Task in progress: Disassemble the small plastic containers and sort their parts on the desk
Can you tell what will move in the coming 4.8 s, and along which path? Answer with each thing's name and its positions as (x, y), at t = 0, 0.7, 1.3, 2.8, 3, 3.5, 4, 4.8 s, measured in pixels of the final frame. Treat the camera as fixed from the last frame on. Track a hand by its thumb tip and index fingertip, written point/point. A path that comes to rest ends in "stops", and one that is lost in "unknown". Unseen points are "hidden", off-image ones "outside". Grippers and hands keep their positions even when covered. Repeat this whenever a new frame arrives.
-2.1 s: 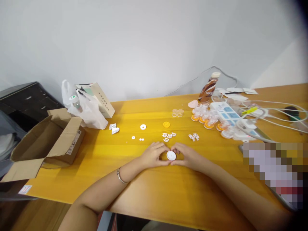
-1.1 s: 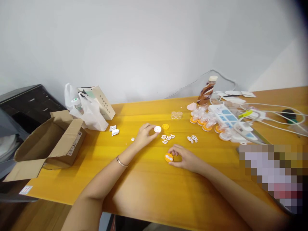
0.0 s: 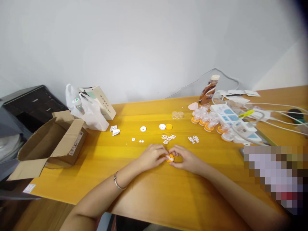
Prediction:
left hand: (168, 158)/(169, 157) (169, 158)/(166, 158) (156, 151)/(157, 150) (129, 132)/(130, 132) (147, 144)/(150, 142) (171, 161)/(171, 160) stops

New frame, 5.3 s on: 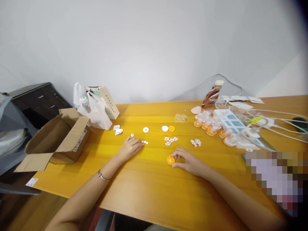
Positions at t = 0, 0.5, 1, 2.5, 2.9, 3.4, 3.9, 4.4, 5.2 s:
orange plastic disc: (170, 160) (171, 160) (171, 160) (171, 161) (170, 161) (169, 161) (169, 161) (169, 161) (162, 151)
tiny clear pin: hidden hidden hidden hidden (168, 156) (146, 149) (129, 144) stops
left hand: (141, 145)/(143, 146) (157, 154)/(159, 152) (168, 163)/(169, 158) (170, 160)/(169, 161) (168, 157)/(167, 157) (145, 146)/(146, 146) (129, 145)/(130, 145) (153, 156)/(155, 151) (162, 154)/(160, 147)
right hand: (172, 165)/(172, 160) (172, 165)/(171, 159) (172, 164)/(171, 160) (171, 165)/(171, 161) (171, 165)/(170, 160) (171, 165)/(169, 159) (171, 165)/(169, 159) (171, 166)/(169, 159) (173, 167)/(169, 154)

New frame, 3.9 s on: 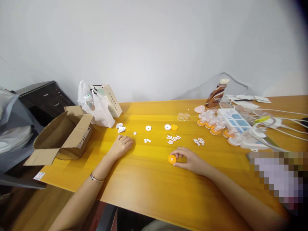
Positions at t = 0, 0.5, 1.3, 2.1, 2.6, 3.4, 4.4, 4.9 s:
orange plastic disc: (172, 159) (172, 159) (165, 149) (144, 127) stops
small white wheel: hidden hidden (171, 159) (171, 159) (160, 146) (145, 129) (136, 133) (135, 133)
clear plastic cup: (237, 138) (237, 138) (237, 138) (237, 138) (232, 139) (225, 140) (160, 179) (176, 161)
white and orange container base: (234, 142) (234, 142) (234, 142) (234, 142) (228, 141) (220, 140) (156, 181) (169, 163)
left hand: (132, 143)/(133, 143) (156, 154)/(158, 149) (165, 152)/(163, 146) (147, 128)/(145, 126) (171, 161)/(178, 154) (143, 132)/(145, 131) (132, 133)/(134, 133) (154, 144)/(152, 142)
right hand: (174, 163)/(172, 158) (173, 164)/(171, 157) (175, 165)/(172, 152) (177, 159)/(173, 151) (230, 136)/(226, 132) (225, 140)/(220, 138) (162, 183)/(154, 175) (170, 163)/(171, 161)

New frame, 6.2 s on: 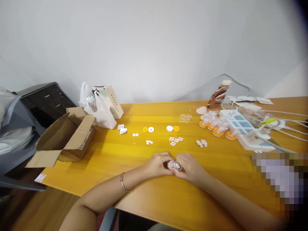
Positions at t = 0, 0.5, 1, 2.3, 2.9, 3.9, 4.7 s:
clear plastic cup: (176, 166) (174, 163) (174, 163) (173, 163) (172, 164) (171, 146) (177, 118)
left hand: (175, 172)/(175, 164) (177, 173)/(176, 162) (176, 172)/(175, 159) (175, 172)/(175, 153) (170, 172)/(177, 153) (168, 147)/(170, 138) (177, 119)/(177, 114)
right hand: (174, 165)/(178, 168) (174, 166)/(174, 154) (175, 166)/(172, 153) (174, 166)/(172, 154) (172, 169)/(172, 163) (173, 168)/(174, 164) unknown

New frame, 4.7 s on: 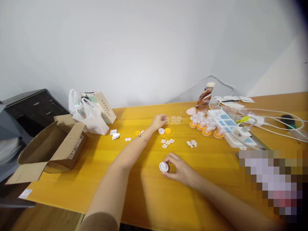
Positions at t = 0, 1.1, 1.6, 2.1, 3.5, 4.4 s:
small white printed packets: hidden (162, 166) (158, 158) (160, 156) (164, 160) (160, 155)
left hand: (167, 122)/(167, 116) (162, 168)/(165, 165) (160, 161)/(158, 158) (163, 159)/(158, 156) (162, 164)/(167, 159) (160, 157)/(161, 152)

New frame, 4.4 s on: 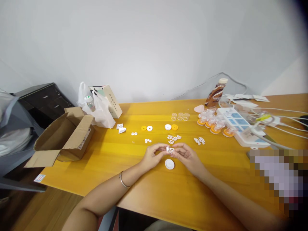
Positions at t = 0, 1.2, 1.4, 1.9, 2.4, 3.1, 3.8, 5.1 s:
small white printed packet: (172, 151) (172, 142) stops
small white printed packet: hidden hidden hidden hidden hidden (173, 154) (173, 151) (173, 145)
right hand: (173, 152)/(174, 148) (176, 144)/(174, 144) (176, 143)/(174, 143) (170, 156)/(168, 152) (171, 155)/(171, 153) (173, 150)/(175, 155) (171, 154)/(171, 150) (174, 145)/(172, 141)

